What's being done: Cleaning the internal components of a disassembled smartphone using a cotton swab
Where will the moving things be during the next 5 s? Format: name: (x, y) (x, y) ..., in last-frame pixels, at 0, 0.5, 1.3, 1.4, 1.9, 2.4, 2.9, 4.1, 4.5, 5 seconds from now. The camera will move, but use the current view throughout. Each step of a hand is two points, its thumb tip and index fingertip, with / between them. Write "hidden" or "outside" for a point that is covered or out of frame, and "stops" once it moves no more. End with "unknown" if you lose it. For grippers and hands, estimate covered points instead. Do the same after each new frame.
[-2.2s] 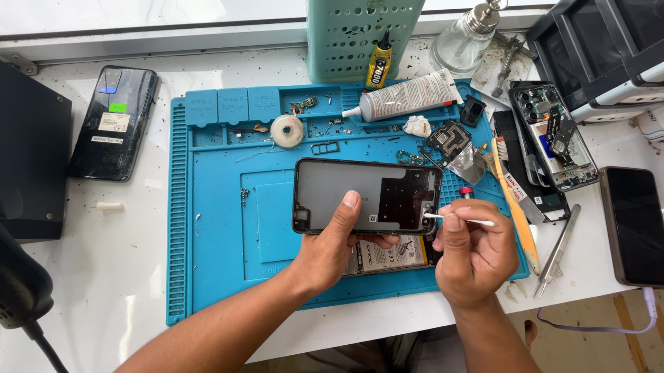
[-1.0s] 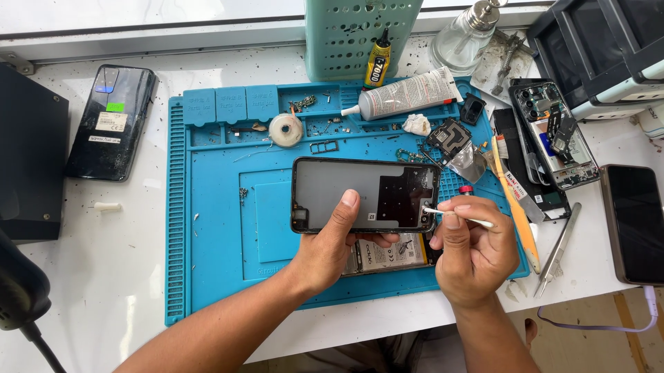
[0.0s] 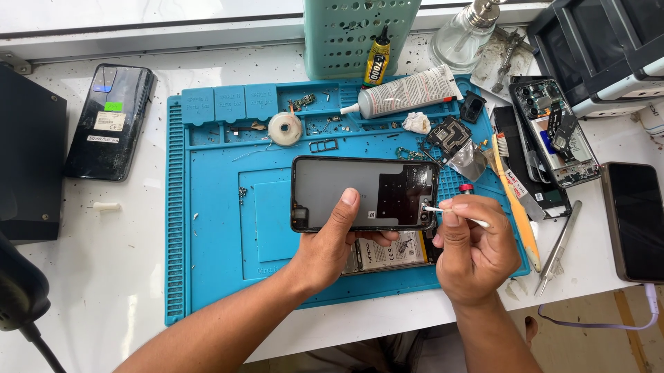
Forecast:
dark smartphone back cover: (364, 194) (364, 194) (363, 194) (363, 193) (362, 193) (363, 193) (363, 194) (363, 194) (363, 196) (369, 212)
left hand: (354, 193)/(394, 219) (355, 191)/(394, 216) (354, 190)/(393, 215) (354, 191)/(393, 216) (352, 189)/(392, 214) (354, 191)/(393, 216) (352, 192)/(392, 217) (354, 192)/(393, 220) (354, 198)/(398, 229) (385, 218)/(402, 207)

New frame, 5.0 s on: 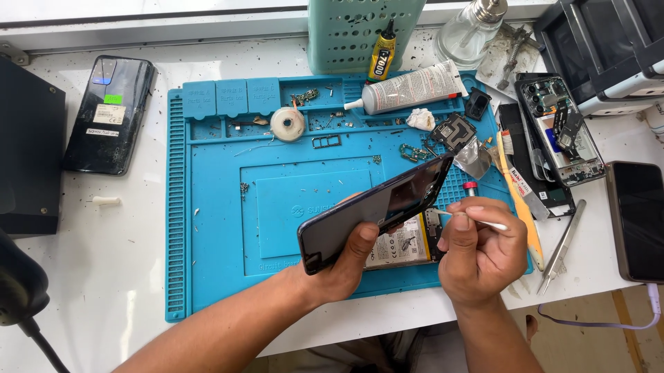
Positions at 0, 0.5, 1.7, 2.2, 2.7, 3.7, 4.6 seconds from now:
white cotton swab: (470, 219) (458, 216) (460, 213) (450, 214) (458, 209) (442, 231) (439, 231)
left hand: (391, 217)/(407, 206) (377, 203)/(391, 194) (386, 205)/(411, 191) (373, 205)/(400, 196) (376, 202)/(405, 199) (374, 217)/(389, 188) (372, 219)/(375, 231)
right hand: (467, 215)/(471, 216) (454, 211)/(457, 213) (457, 205)/(460, 211) (445, 203)/(445, 209) (455, 203)/(458, 205) (436, 226)/(438, 224) (431, 229)/(435, 224)

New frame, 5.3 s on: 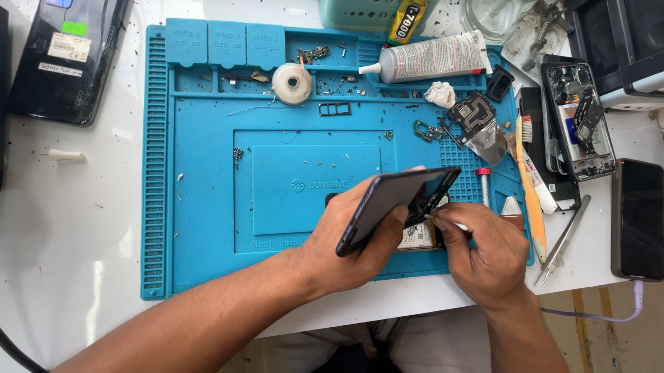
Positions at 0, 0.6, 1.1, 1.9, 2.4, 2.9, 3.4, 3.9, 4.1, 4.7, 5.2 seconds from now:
dark smartphone back cover: (396, 205) (435, 193) (438, 188) (433, 169) (439, 177) (444, 182) (434, 183) (441, 188) (442, 190) (449, 195) (445, 195)
white cotton swab: (448, 222) (473, 213) (487, 221) (470, 225) (506, 240) (516, 225) (500, 227) (479, 234) (480, 236) (519, 233) (484, 238)
left hand: (397, 202)/(415, 199) (391, 215)/(399, 179) (396, 181)/(422, 179) (358, 167)/(388, 158) (370, 176)/(395, 164) (378, 186)/(404, 171) (374, 180)/(402, 169) (378, 182)/(406, 172) (380, 184)/(407, 173) (387, 193)/(417, 180) (388, 191)/(417, 179)
right hand: (444, 214)/(443, 215) (472, 209)/(470, 203) (483, 212)/(480, 211) (458, 222)/(466, 224) (501, 238)/(508, 239) (512, 220)/(523, 224) (493, 221)/(501, 222) (471, 232)/(480, 230) (472, 234)/(482, 232) (515, 224)/(525, 225) (479, 236)/(487, 236)

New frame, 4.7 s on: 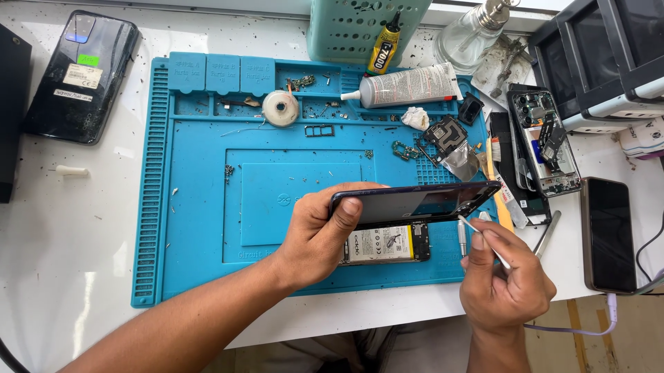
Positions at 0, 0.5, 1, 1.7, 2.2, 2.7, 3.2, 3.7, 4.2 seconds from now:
white cotton swab: (485, 242) (454, 248) (476, 249) (464, 242) (478, 241) (486, 242) (495, 243) (486, 238) (482, 241)
left hand: (356, 203)/(387, 193) (357, 202)/(387, 192) (363, 204)/(392, 195) (358, 196)/(384, 192) (359, 198)/(386, 193) (380, 213)/(399, 213) (384, 217)/(405, 209) (383, 215)/(391, 220) (381, 213)/(393, 215)
right hand: (480, 234)/(489, 236) (449, 246)/(457, 246) (475, 243)/(481, 243) (458, 237)/(461, 229) (470, 233)/(479, 225) (477, 232)/(482, 226) (485, 234)/(492, 230) (478, 227)/(480, 223) (471, 232)/(480, 222)

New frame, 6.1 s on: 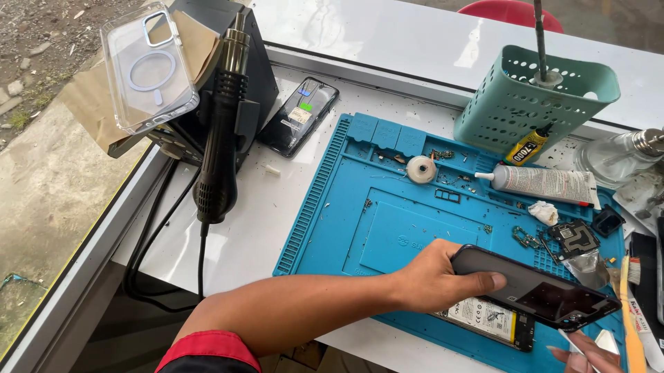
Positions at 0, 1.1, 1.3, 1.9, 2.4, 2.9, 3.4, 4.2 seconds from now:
white cotton swab: (577, 349) (598, 370) (608, 371) (602, 368) (595, 363) (590, 358) (605, 368) (587, 361)
left hand: (498, 280)/(508, 277) (504, 283)/(512, 285) (503, 284)/(499, 291) (508, 284)/(508, 297) (511, 287)/(520, 292) (511, 285)/(517, 293) (513, 285)/(510, 300) (511, 285)/(500, 300)
right hand: (629, 354)/(632, 334) (593, 355)/(588, 362) (600, 362)/(603, 359) (594, 362)/(602, 360) (587, 357)/(595, 358) (582, 352)/(587, 352) (599, 363)/(609, 364) (580, 355)/(585, 357)

